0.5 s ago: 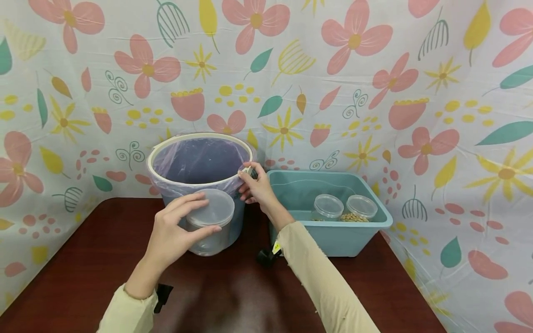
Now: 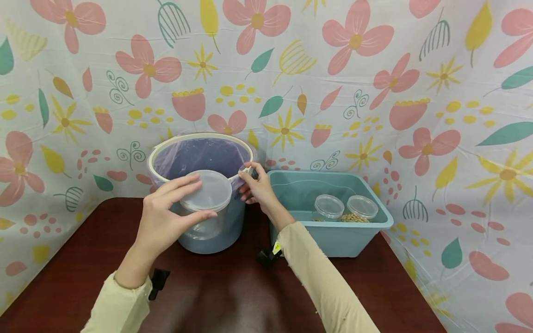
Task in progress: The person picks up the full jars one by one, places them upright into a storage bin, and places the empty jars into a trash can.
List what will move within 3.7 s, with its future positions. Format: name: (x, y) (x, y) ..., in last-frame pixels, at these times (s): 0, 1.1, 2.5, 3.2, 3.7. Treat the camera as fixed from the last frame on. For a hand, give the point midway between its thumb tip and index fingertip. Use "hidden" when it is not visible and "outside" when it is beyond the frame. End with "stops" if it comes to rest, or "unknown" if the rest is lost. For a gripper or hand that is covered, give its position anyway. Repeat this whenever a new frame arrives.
empty clear plastic jar with lid: (206, 205) (200, 152) (204, 160) hidden hidden
left hand: (217, 200) (207, 146) (213, 155) (217, 161) (215, 162)

